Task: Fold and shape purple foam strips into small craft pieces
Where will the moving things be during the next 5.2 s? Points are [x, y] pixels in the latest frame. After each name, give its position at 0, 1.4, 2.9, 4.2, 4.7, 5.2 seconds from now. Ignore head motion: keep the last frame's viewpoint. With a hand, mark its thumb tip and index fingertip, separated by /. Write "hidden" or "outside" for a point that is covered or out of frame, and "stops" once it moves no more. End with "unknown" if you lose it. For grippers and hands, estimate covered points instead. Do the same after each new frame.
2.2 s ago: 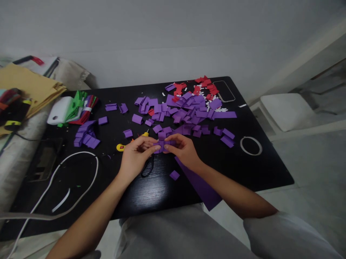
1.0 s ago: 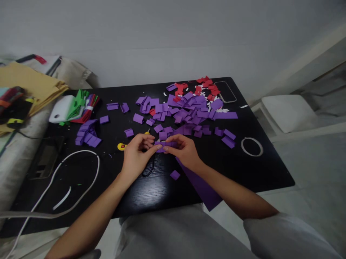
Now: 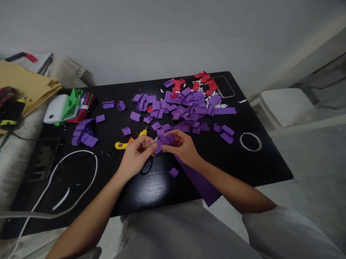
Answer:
small folded purple foam piece: [164, 142] [160, 140] [157, 140] [163, 170] [155, 174] [150, 181]
left hand: [159, 144]/[156, 146] [160, 144]/[157, 148] [158, 144]/[155, 149] [166, 171]/[164, 174] [160, 176]/[159, 178] [155, 185]/[152, 186]
right hand: [160, 149]/[165, 137] [160, 146]/[165, 142] [155, 153]/[161, 149] [163, 168]/[165, 169] [157, 171]/[159, 171] [152, 186]/[156, 177]

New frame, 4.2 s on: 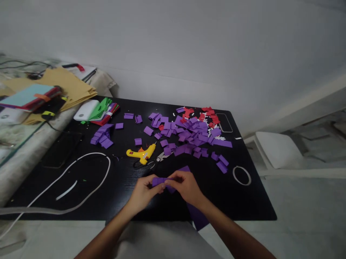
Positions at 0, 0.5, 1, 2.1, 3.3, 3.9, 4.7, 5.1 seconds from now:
small folded purple foam piece: [163, 183] [156, 185] [151, 191] [152, 191] [153, 196] stops
left hand: [166, 185]/[163, 187] [161, 188]/[158, 191] [154, 196]/[150, 197] [154, 190]/[154, 192] stops
right hand: [165, 181]/[166, 182] [159, 183]/[160, 184] [152, 196]/[156, 189] [152, 197]/[156, 190] [153, 193]/[157, 185] [151, 193]/[156, 186] [151, 197]/[157, 186] [149, 197]/[155, 192]

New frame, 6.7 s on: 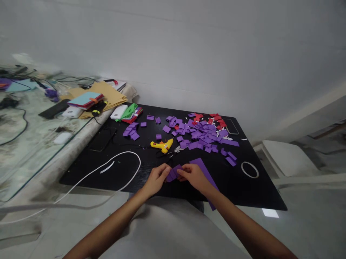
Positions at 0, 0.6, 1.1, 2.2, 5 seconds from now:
small folded purple foam piece: [174, 173] [173, 172] [135, 123] hidden hidden
left hand: [171, 167]/[171, 175] [173, 169]/[170, 174] [134, 124]/[133, 124] [126, 136]/[124, 132] [130, 138]/[126, 138]
right hand: [174, 170]/[177, 173] [172, 169]/[175, 173] [191, 160]/[191, 159] [198, 160]/[196, 163] unknown

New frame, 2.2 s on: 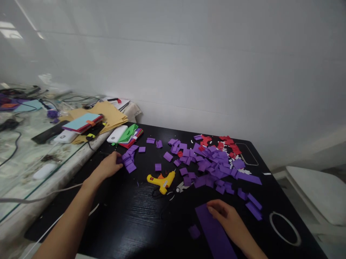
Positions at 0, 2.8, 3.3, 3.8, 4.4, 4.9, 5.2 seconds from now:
bunch of folded purple foam pieces: [128, 159] [127, 166] [130, 162] [135, 144] [135, 145] [133, 150] [133, 150]
left hand: [122, 163]/[120, 158] [126, 165]/[122, 165] [129, 167]/[127, 164] [136, 146]/[132, 142] [137, 151]/[131, 146] [146, 192]/[131, 208] [136, 207]/[134, 224]

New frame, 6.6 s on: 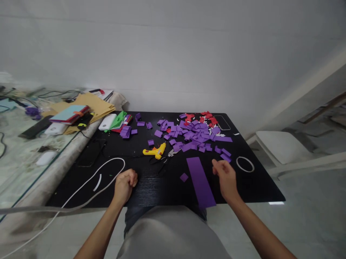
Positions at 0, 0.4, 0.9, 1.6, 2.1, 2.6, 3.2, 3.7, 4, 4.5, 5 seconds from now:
long purple foam strip: [201, 182] [201, 182] [201, 182] [201, 182] [199, 184] [201, 165] [176, 130] [178, 135] [176, 130] [176, 134] [166, 136]
left hand: [136, 177]/[132, 182] [135, 178]/[129, 188] [106, 209]/[103, 215] [147, 190]/[138, 195] [167, 176]/[168, 176] [172, 136]/[175, 137] [166, 111]/[169, 117] [171, 115]/[176, 118] [172, 118]/[176, 119] [177, 119]/[178, 121] [180, 121]/[174, 124]
right hand: [212, 160]/[217, 168] [239, 150]/[251, 167] outside/[323, 182] [203, 182]/[201, 184] [192, 178]/[189, 161] [198, 157]/[198, 149] [179, 116]/[177, 109] [180, 119]/[184, 111] [179, 119]/[183, 116] [179, 121]/[177, 118] [179, 118]/[180, 115]

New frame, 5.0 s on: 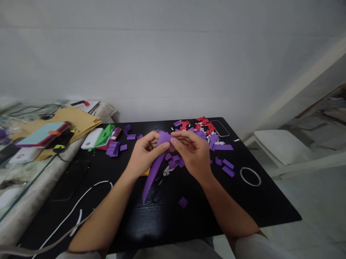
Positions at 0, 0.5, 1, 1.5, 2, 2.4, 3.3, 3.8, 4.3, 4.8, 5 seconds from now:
long purple foam strip: [156, 164] [153, 165] [153, 166] [151, 166] [150, 167] [149, 168] stops
right hand: [170, 139]/[172, 135] [169, 141]/[171, 137] [169, 142]/[170, 138] [167, 145]/[169, 139] [165, 147]/[167, 141] [165, 149]/[167, 141] [165, 149]/[167, 144] stops

